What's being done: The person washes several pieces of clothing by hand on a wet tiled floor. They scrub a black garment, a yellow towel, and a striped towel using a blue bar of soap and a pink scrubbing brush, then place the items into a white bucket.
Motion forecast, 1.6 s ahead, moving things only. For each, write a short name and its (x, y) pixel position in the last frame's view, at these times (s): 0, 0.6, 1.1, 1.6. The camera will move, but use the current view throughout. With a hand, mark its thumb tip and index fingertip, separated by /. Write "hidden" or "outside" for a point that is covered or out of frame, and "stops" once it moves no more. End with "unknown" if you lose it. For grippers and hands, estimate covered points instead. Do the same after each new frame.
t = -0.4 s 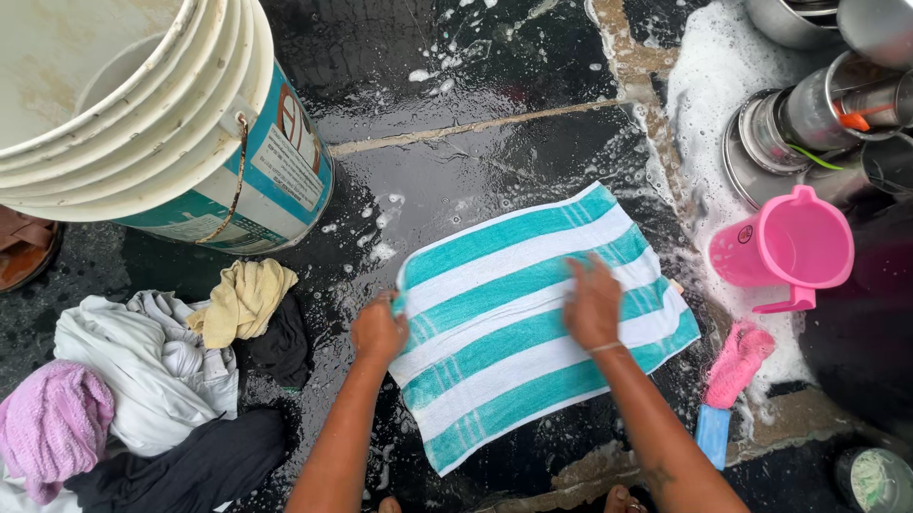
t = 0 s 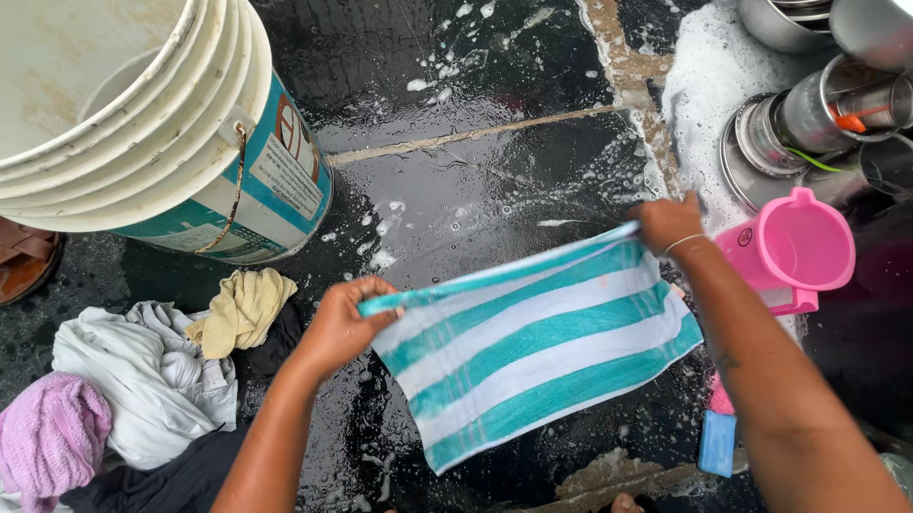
teal and white striped towel: (535, 342) (542, 191) (524, 208) (488, 243)
pink scrubbing brush: (720, 395) (720, 395) (722, 341) (517, 260)
left hand: (404, 315)/(403, 308) (399, 307)/(403, 289) (415, 286)/(414, 266) (376, 352)/(361, 350)
right hand: (636, 236)/(627, 220) (733, 246)/(718, 236) (707, 341)/(734, 335) (535, 292)/(527, 274)

